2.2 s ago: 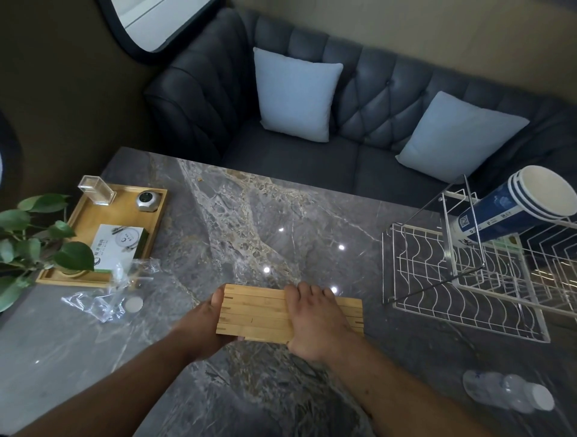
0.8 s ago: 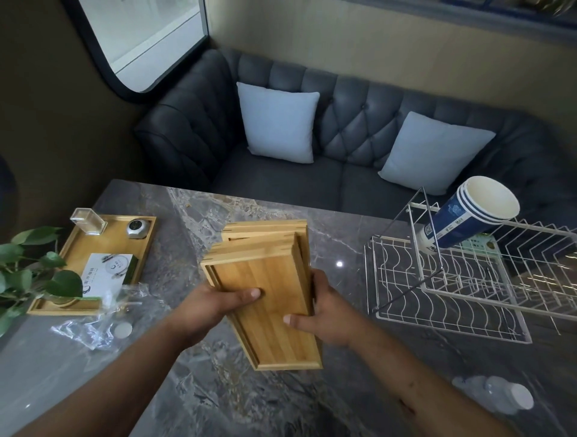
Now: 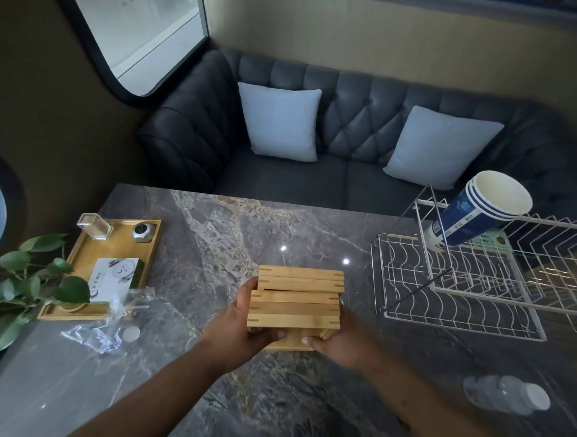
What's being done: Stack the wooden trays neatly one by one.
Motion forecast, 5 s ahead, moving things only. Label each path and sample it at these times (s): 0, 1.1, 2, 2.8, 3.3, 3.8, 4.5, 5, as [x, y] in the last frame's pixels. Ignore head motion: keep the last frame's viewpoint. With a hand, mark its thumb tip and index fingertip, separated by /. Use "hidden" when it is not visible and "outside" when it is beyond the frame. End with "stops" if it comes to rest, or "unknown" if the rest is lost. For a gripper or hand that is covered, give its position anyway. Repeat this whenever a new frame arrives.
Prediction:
stack of wooden trays: [296, 308] [294, 309] [296, 305] [295, 307] [286, 303] [283, 296] [333, 338] [335, 356]
left hand: [286, 335]/[265, 277] [278, 335]/[272, 276] [283, 330]/[270, 274] [290, 327]/[297, 265] [282, 314]/[280, 249] [274, 304]/[265, 223] [328, 352]/[315, 313] [332, 353]/[328, 354]
right hand: [301, 342]/[310, 295] [305, 343]/[316, 281] [304, 338]/[318, 277] [298, 336]/[307, 282] [296, 327]/[302, 271] [294, 320]/[315, 270] [357, 331]/[343, 301] [355, 368]/[338, 347]

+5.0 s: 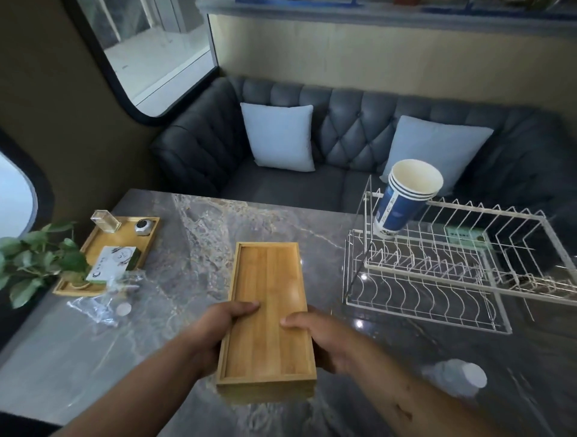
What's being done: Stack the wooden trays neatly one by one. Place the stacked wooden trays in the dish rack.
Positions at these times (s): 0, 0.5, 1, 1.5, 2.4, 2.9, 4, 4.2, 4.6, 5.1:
stack of wooden trays: [268, 317] [283, 335] [312, 372] [375, 371] [404, 308] [402, 288] [390, 274] stops
left hand: [260, 311]/[266, 318] [264, 331]/[273, 335] [295, 366]/[299, 369] [366, 377]/[359, 373] [424, 324]/[413, 327] [419, 317]/[408, 327] [402, 295]/[386, 300] [404, 296]/[382, 297] [402, 293]/[375, 290] [398, 297]/[373, 295]
right hand: [277, 323]/[277, 314] [283, 345]/[284, 343] [312, 386]/[319, 383] [390, 384]/[389, 373] [437, 339]/[425, 335] [430, 313]/[419, 307] [415, 294]/[412, 299] [414, 293]/[415, 301] [412, 293]/[412, 303] [415, 295]/[417, 305]

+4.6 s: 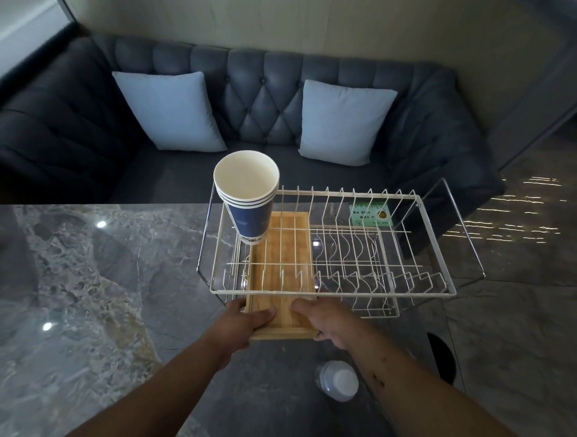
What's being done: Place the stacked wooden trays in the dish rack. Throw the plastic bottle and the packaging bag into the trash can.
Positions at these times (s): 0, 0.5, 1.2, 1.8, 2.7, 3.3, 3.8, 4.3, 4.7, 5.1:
clear plastic bottle with white cap: [337, 379] [337, 379] [337, 379] [337, 379] [337, 379] [323, 382] [203, 392] [95, 381] [74, 372] [90, 365]
left hand: [274, 307]/[257, 301] [275, 309]/[256, 306] [230, 359]/[220, 345] [116, 413]/[129, 369] [207, 421]/[208, 382] [195, 424]/[191, 390] [71, 426]/[73, 394] outside outside outside
right hand: [291, 302]/[299, 307] [293, 304]/[301, 310] [290, 325]/[304, 320] [220, 417]/[232, 408] [328, 432]/[347, 392] [310, 409]/[328, 365] [172, 421]/[193, 380] [46, 412]/[78, 371] [22, 399]/[55, 359] [40, 390]/[75, 349]

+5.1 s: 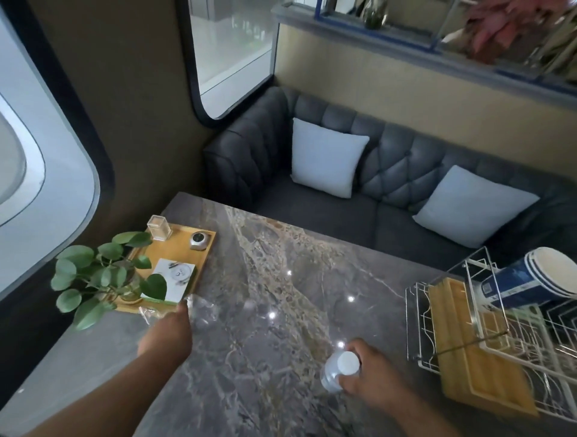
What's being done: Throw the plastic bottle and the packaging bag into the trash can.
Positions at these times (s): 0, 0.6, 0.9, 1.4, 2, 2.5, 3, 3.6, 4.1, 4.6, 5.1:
clear plastic bottle with white cap: [340, 370] [412, 413] outside outside outside outside outside outside outside outside outside
clear plastic packaging bag: [185, 312] [290, 361] [357, 399] [415, 427] outside outside outside outside outside outside outside
left hand: [179, 331]/[182, 304] [293, 357]/[294, 349] [380, 400]/[377, 390] [454, 436]/[442, 423] outside outside outside outside outside outside outside
right hand: [336, 381]/[345, 354] [419, 428]/[420, 397] outside outside outside outside outside outside outside outside outside

